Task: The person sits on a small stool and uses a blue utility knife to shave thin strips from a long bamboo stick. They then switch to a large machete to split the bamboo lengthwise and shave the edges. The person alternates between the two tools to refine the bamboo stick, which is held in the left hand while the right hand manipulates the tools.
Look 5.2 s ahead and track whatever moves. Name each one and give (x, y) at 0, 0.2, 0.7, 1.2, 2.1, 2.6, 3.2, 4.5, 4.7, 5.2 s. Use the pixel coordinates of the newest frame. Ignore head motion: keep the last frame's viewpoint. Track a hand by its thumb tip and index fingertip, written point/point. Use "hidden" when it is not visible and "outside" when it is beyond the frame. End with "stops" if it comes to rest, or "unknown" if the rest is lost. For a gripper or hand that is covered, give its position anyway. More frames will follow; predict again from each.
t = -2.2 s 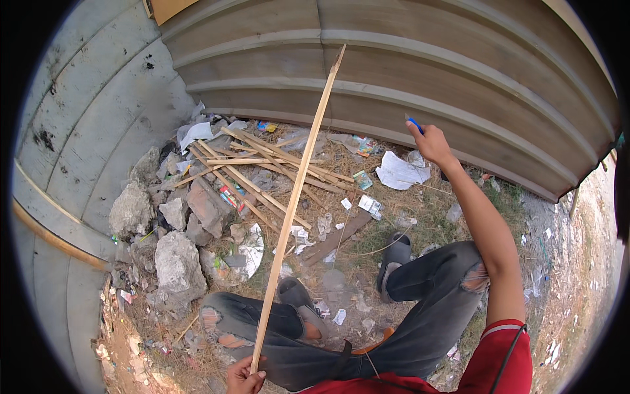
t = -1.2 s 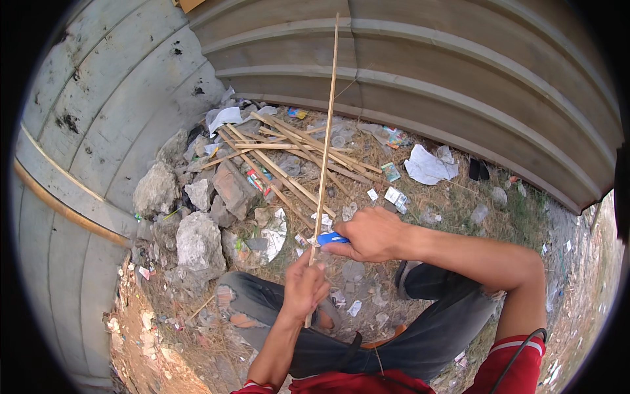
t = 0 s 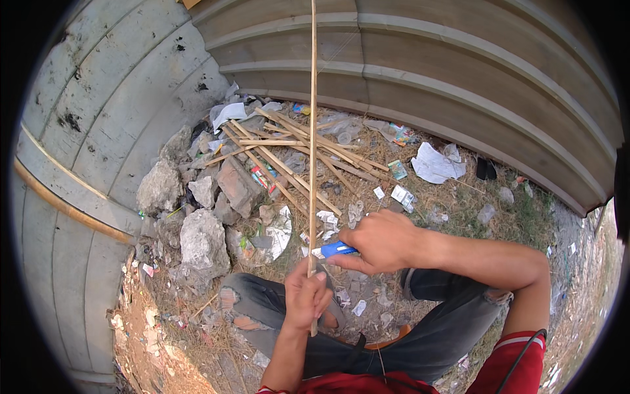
long bamboo stick: (313, 163) (322, 165) (361, 194) (365, 234) (341, 230) (363, 239) (319, 201) (367, 212) (382, 221) (345, 262)
blue utility knife: (339, 249) (339, 237) (392, 142) (428, 120) (429, 122) (417, 117) (423, 168) (396, 156) (435, 114) (408, 132)
left hand: (320, 274)/(327, 257) (327, 278)/(332, 256) (325, 326)/(332, 302) (283, 378)/(292, 359) (271, 376)/(285, 362) (272, 380)/(286, 368) (297, 346)/(299, 330) (346, 326)/(345, 304) (313, 358)/(314, 339) (340, 308)/(337, 300)
right hand: (336, 264)/(352, 245) (338, 247)/(356, 234) (383, 145)/(402, 157) (422, 120)/(433, 129) (419, 136)/(430, 125) (411, 122)/(418, 119) (420, 180)/(434, 179) (386, 156)/(399, 158) (425, 116)/(434, 129) (457, 157)/(464, 158)

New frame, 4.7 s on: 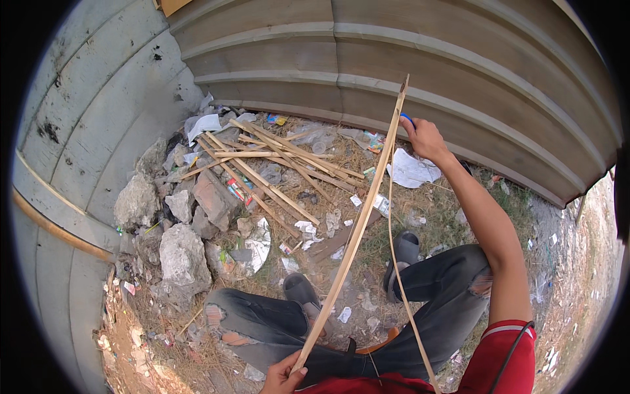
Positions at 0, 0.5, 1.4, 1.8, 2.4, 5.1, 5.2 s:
long bamboo stick: (360, 227) (327, 270) (304, 266) (305, 267) (310, 264) (311, 255) (309, 256)
blue utility knife: (408, 119) (385, 149) (337, 208) stops
left hand: (306, 367)/(304, 348) (325, 316)/(322, 309) (312, 308)/(308, 302) (312, 311)/(306, 303) (315, 311)/(306, 301) stops
right hand: (398, 122)/(407, 133) (430, 159)/(437, 160) unknown

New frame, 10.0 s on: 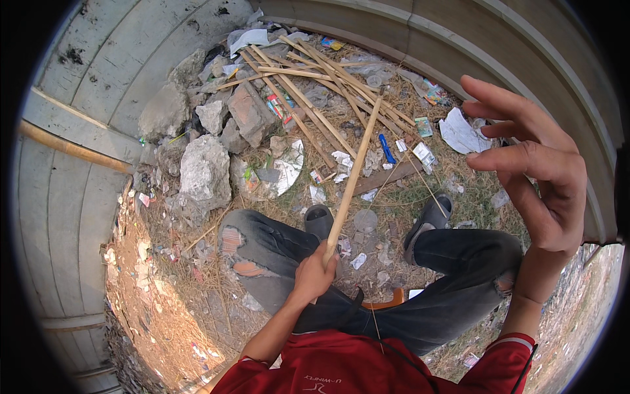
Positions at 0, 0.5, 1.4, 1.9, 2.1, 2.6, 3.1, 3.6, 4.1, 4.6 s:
long bamboo stick: (346, 197) (348, 196) (349, 197) (350, 193) (349, 195) (351, 194) (347, 194) (352, 192) (367, 177) (387, 166)
left hand: (337, 258)/(326, 244) (337, 258)/(325, 242) (335, 256)/(327, 242) (337, 258)/(327, 243) (337, 258)/(327, 243) (338, 258)/(327, 243) (336, 259)/(327, 241) (338, 260)/(329, 245) (342, 275)/(339, 258) (345, 290)/(343, 261)
right hand: (521, 176)/(482, 164) (511, 202)/(479, 131) (491, 323)/(516, 265) (476, 376)/(506, 338) (489, 379)/(507, 355) (516, 387)/(515, 393) (526, 387)/outside unknown

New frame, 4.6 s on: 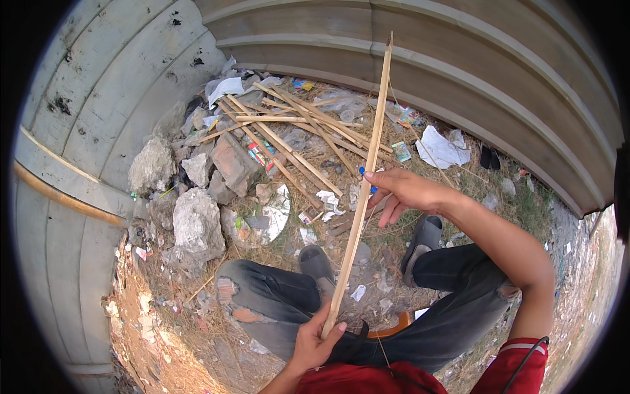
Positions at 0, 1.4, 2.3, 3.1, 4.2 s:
long bamboo stick: (363, 200) (328, 214) (329, 187) (349, 206) (388, 245)
blue utility knife: (369, 180) (369, 180) (366, 179) (408, 134) (521, 101)
left hand: (342, 323)/(336, 297) (339, 219)/(326, 198) (330, 218)/(317, 198) (345, 234)/(346, 212) (355, 283)/(361, 258)
right hand: (370, 176)/(369, 186) (390, 179)/(394, 172) (370, 192)/(375, 183) (415, 144)/(430, 149) (513, 98)/(519, 115)

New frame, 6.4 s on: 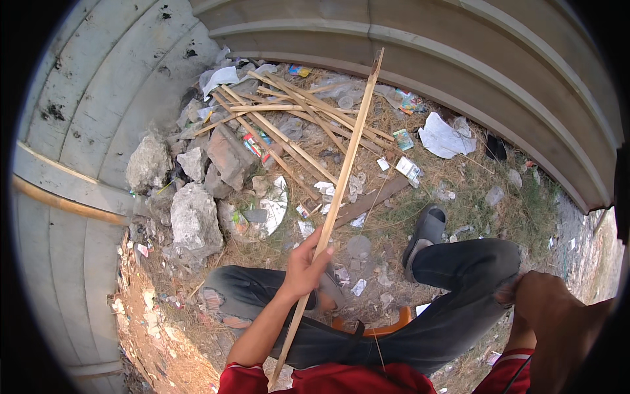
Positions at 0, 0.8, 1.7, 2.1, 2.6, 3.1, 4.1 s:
long bamboo stick: (333, 212) (328, 216) (361, 219) (359, 225) (335, 228) (343, 238) (366, 238)
blue utility knife: hidden (567, 302) (446, 122) (412, 130) (366, 198) (397, 160) (444, 113)
left hand: (330, 249)/(325, 225) (326, 253)/(320, 226) (342, 273)/(353, 243) (348, 247)/(363, 224) (340, 239)/(337, 216) (342, 261)/(342, 237) (351, 267)/(359, 238)

